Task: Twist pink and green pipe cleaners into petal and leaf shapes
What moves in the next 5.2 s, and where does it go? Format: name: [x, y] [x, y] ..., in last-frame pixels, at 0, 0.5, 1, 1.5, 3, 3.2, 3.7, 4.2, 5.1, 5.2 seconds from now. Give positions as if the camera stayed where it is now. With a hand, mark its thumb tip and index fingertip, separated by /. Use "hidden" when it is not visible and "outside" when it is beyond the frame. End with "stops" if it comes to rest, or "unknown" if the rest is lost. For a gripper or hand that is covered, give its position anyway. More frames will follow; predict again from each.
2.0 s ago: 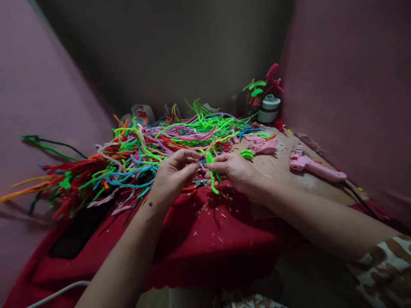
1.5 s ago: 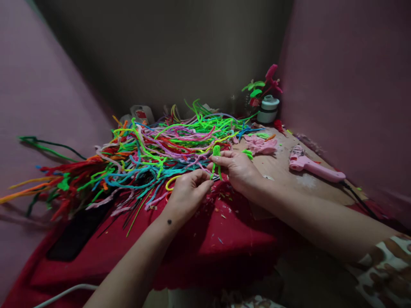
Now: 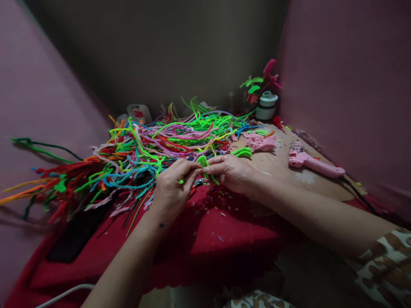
green pipe cleaner leaf: [203, 165] [201, 166] [205, 169] [201, 167] [203, 170] [204, 170] [218, 184] [202, 169] stops
left hand: [201, 172]/[203, 172] [204, 173]/[197, 168] [204, 177]/[198, 168] [204, 176]/[198, 168] [195, 188]/[201, 189] [206, 192]/[210, 191] [205, 188]/[210, 182] [207, 184]/[202, 176] [200, 183]/[204, 184] [198, 183]/[201, 183]
right hand: [203, 172]/[208, 171] [204, 176]/[202, 173] [209, 179]/[204, 178] [205, 175]/[204, 174] [204, 178]/[211, 180] [204, 178]/[212, 179] [203, 182]/[207, 182] [200, 171]/[207, 170] [203, 171]/[208, 170] [203, 172]/[209, 170]

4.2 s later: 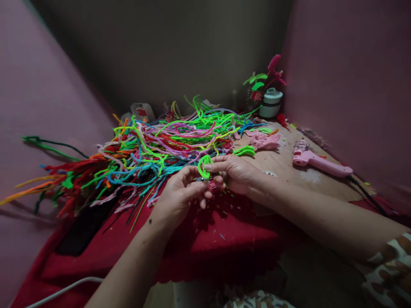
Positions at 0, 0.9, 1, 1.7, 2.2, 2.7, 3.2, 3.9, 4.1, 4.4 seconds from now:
green pipe cleaner leaf: [204, 167] [205, 166] [205, 167] [206, 168] [202, 170] [193, 164] [194, 168] [197, 169] [199, 170] [202, 172]
left hand: [209, 182]/[204, 174] [202, 181]/[206, 182] [200, 181]/[203, 181] [207, 176]/[207, 184] [204, 173]/[201, 180] [197, 177]/[193, 178] [201, 180]/[198, 174] [200, 176]/[203, 173] [206, 179]/[209, 176] [201, 181]/[204, 183]
right hand: [202, 169]/[209, 168] [205, 169]/[210, 168] [205, 170]/[211, 168] [205, 166]/[210, 167] [201, 167]/[207, 174] [203, 164]/[206, 166] [200, 170]/[202, 173] [201, 173]/[202, 172] [201, 172]/[199, 167] [200, 176]/[203, 176]

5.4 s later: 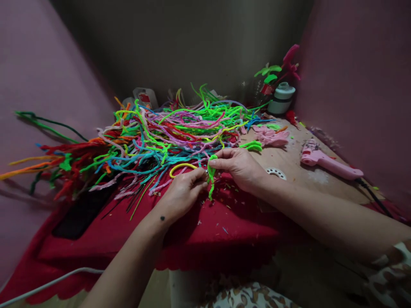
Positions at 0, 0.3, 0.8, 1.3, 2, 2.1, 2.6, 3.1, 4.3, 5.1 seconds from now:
green pipe cleaner leaf: [211, 170] [209, 168] [208, 177] [208, 183] [206, 179] [206, 179] [207, 172] [205, 168] [208, 175] [213, 156]
left hand: [207, 185]/[204, 190] [206, 184]/[204, 189] [207, 170]/[207, 169] [207, 175]/[206, 177] [202, 168]/[200, 174] [202, 167]/[200, 174] [211, 165]/[204, 172] [209, 165]/[204, 176] [208, 164]/[200, 173] [205, 165]/[203, 170]
right hand: [208, 164]/[214, 165] [204, 169]/[208, 175] [201, 181]/[209, 189] [203, 189]/[205, 193] [202, 176]/[210, 189] [204, 175]/[210, 188] [207, 171]/[206, 179] [212, 172]/[211, 174] [203, 179]/[213, 183] [208, 159]/[219, 166]

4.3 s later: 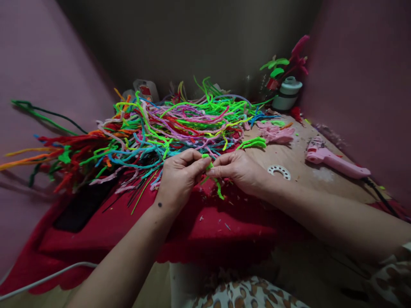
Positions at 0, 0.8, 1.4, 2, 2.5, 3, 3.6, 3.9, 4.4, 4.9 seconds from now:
green pipe cleaner leaf: [211, 170] [217, 151] [222, 149] [214, 154] [207, 162] [207, 166] [208, 169] [208, 168] [209, 166] [209, 162]
left hand: [211, 159]/[204, 168] [208, 161]/[206, 166] [230, 172]/[220, 175] [212, 158]/[207, 154] [210, 160]/[207, 158] [211, 160]/[206, 163] [207, 157]/[201, 168] [205, 155]/[195, 169] [203, 156]/[198, 168] [204, 149]/[196, 165]
right hand: [207, 174]/[216, 179] [212, 154]/[223, 162] [216, 149]/[225, 158] [212, 160]/[216, 165] [208, 167]/[212, 174] [208, 170]/[213, 177] [208, 174]/[216, 181] [208, 173]/[216, 181] [209, 171]/[215, 176] [210, 169]/[216, 175]

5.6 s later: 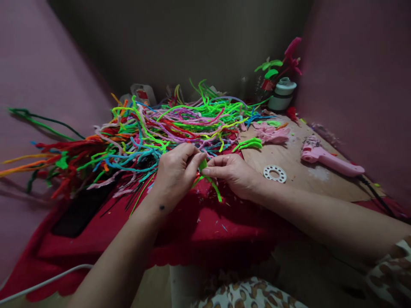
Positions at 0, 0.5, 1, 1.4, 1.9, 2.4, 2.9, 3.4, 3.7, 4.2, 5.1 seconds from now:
green pipe cleaner leaf: [204, 170] [207, 164] [208, 164] [208, 165] [211, 159] [209, 159] [209, 163] [210, 161] [210, 160] [212, 159] [216, 155]
left hand: [203, 155]/[200, 164] [204, 164]/[200, 171] [208, 161]/[202, 165] [213, 163]/[208, 169] [212, 167]/[208, 166] [206, 165]/[205, 170] [205, 167]/[204, 172] [213, 169]/[210, 175] [213, 170]/[210, 171] [208, 168]/[207, 167] [208, 170]/[206, 175]
right hand: [203, 173]/[212, 177] [206, 174]/[213, 172] [204, 173]/[212, 172] [203, 173]/[211, 176] [206, 160]/[212, 167] [208, 159]/[215, 164] [208, 169]/[212, 171] [208, 165]/[209, 165] [210, 164]/[214, 169] [209, 166]/[215, 169] [211, 165]/[219, 167]

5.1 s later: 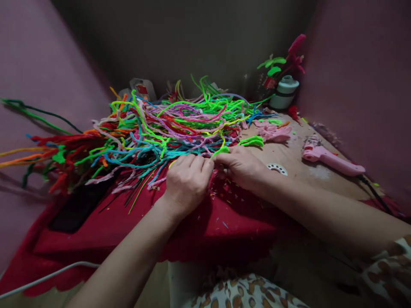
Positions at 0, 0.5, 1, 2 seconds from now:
green pipe cleaner leaf: [218, 152] [212, 158] [215, 158] [214, 149]
left hand: [210, 167]/[208, 172] [202, 153]/[208, 172] [203, 173]/[204, 181] [203, 158]/[200, 176]
right hand: [213, 162]/[222, 165] [212, 163]/[215, 168] [212, 166]/[216, 169] [213, 150]/[209, 148]

